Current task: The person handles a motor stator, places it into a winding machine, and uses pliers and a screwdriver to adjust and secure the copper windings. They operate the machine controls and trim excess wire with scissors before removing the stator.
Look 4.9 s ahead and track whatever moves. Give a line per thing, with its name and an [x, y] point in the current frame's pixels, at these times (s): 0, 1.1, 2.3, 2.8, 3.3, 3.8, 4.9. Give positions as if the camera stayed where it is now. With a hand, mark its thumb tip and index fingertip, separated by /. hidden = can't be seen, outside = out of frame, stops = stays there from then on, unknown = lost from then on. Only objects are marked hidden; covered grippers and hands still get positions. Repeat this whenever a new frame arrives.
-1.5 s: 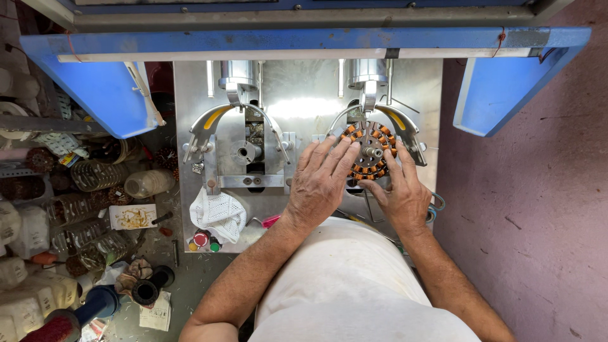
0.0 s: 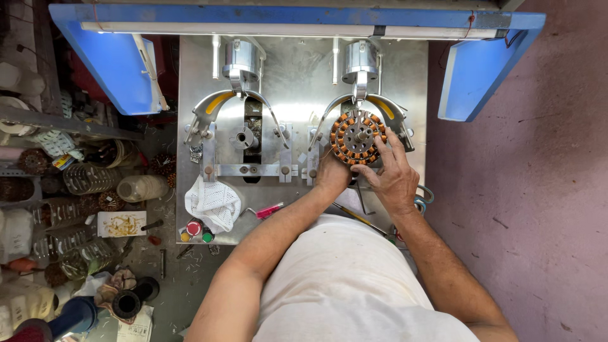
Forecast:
left hand: [350, 166]/[352, 150] [351, 148]/[349, 134] [354, 146]/[350, 133] [353, 150]/[350, 138] [350, 153]/[347, 136] [347, 154]/[346, 139] [350, 154]/[345, 144]
right hand: [352, 170]/[378, 138] [355, 169]/[377, 138] [354, 171]/[377, 140] [353, 169]/[377, 138] [353, 168]/[378, 137] [354, 168]/[377, 138] [368, 197]/[377, 192]

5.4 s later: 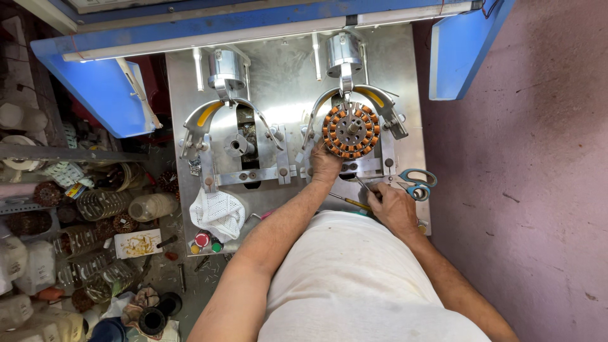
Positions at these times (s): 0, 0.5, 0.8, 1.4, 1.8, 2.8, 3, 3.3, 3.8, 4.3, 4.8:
thin metal hex key: [367, 188] [378, 161] [374, 154] [370, 154] [372, 153] [372, 162] [374, 163] [372, 160] [374, 161] stops
left hand: [345, 145]/[341, 137] [345, 145]/[343, 136] [346, 144]/[342, 137] [347, 145]/[343, 138] [347, 146]/[342, 138] [346, 146]/[341, 139] [346, 146]/[340, 135] [356, 166]/[316, 127] [362, 163]/[320, 123] stops
right hand: [368, 193]/[373, 191] [377, 167]/[376, 161] [372, 158]/[371, 152] [373, 157]/[372, 149] [373, 157]/[373, 148] [383, 152]/[364, 172] [385, 149]/[364, 163] [382, 155]/[367, 149] [381, 155]/[370, 151] [395, 157]/[378, 151] [388, 160]/[374, 154]

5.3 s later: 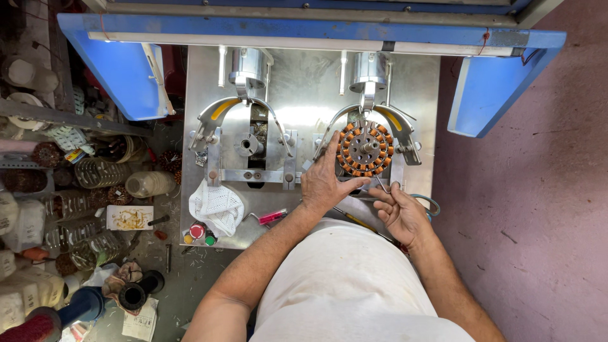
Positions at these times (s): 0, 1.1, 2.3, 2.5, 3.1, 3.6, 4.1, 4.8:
thin metal hex key: [382, 185] [380, 197] [376, 207] stops
left hand: [369, 183]/[334, 132] [370, 187]/[332, 136] [360, 185]/[332, 136] [359, 186]/[335, 136] [351, 184]/[331, 134] [353, 185]/[335, 135] [352, 185]/[334, 137] [348, 188]/[331, 142]
right hand: [398, 183]/[382, 187] [396, 203]/[385, 213] [394, 224]/[398, 223] [394, 212]/[399, 206] [397, 253]/[403, 235] [397, 249]/[418, 243] [408, 255]/[425, 243] [410, 245]/[420, 235]

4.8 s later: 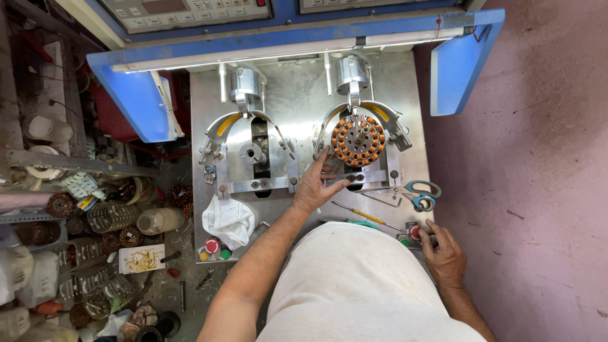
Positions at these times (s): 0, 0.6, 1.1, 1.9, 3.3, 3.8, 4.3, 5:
left hand: [349, 185]/[327, 145] [350, 183]/[328, 145] [351, 183]/[329, 145] [351, 182]/[328, 142] [351, 180]/[327, 141] [346, 168]/[328, 138] [347, 170]/[325, 135] [349, 171]/[327, 132]
right hand: [418, 233]/[426, 222] [411, 218]/[416, 212] [410, 216]/[415, 211] [376, 195]/[384, 177] [373, 172]/[387, 133] [370, 173]/[387, 138] [391, 109]/[395, 86] [343, 58]/outside

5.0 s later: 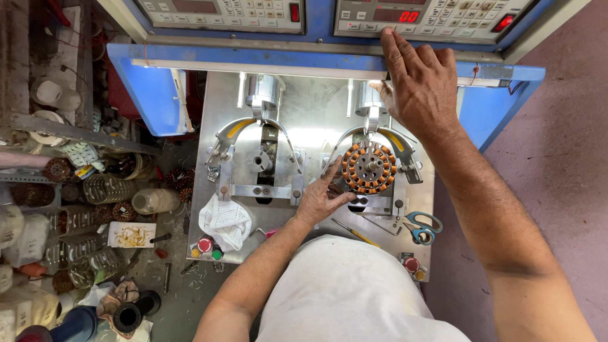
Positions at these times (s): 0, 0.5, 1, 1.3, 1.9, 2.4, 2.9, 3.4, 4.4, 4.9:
left hand: [356, 200]/[340, 155] [357, 202]/[338, 157] [356, 199]/[340, 159] [353, 197]/[339, 160] [346, 192]/[338, 162] [347, 198]/[341, 172] [335, 134]/[353, 114] [348, 138]/[342, 137] [376, 146]/[372, 150] [374, 152]/[372, 156]
right hand: [372, 89]/[392, 33] [382, 85]/[388, 35] [385, 99]/[396, 77] [390, 167]/[388, 153] [386, 181]/[392, 169] [392, 196]/[399, 179] [406, 265]/[410, 251] [405, 274]/[415, 259] [399, 278]/[421, 256] [398, 279]/[418, 255]

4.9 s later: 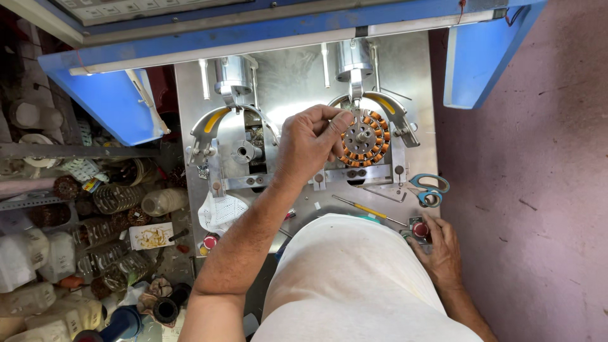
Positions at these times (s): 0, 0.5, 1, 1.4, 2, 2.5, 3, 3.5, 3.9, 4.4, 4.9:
copper-wound motor stator: [362, 139] [362, 139] [362, 139] [362, 139] [362, 139] [362, 139] [362, 139] [362, 139] [361, 111] [361, 114] [354, 105]
left hand: [349, 117]/[349, 121] [351, 123]/[351, 127] [352, 127]/[351, 129] [351, 128]/[352, 133] [354, 131]/[354, 135] [356, 136]/[358, 139] [359, 134]/[360, 139] [362, 155]/[351, 144] [378, 161]/[325, 123] [374, 152]/[324, 122] [357, 153]/[352, 144]
right hand: [408, 240]/[425, 213] [409, 237]/[415, 217] [404, 230]/[425, 225] [406, 240]/[423, 213] [404, 238]/[422, 213] [408, 235]/[416, 214] [406, 232]/[415, 214] [406, 78]/[410, 66] [348, 52]/[357, 55] [349, 54]/[355, 59] [355, 51]/[360, 55]

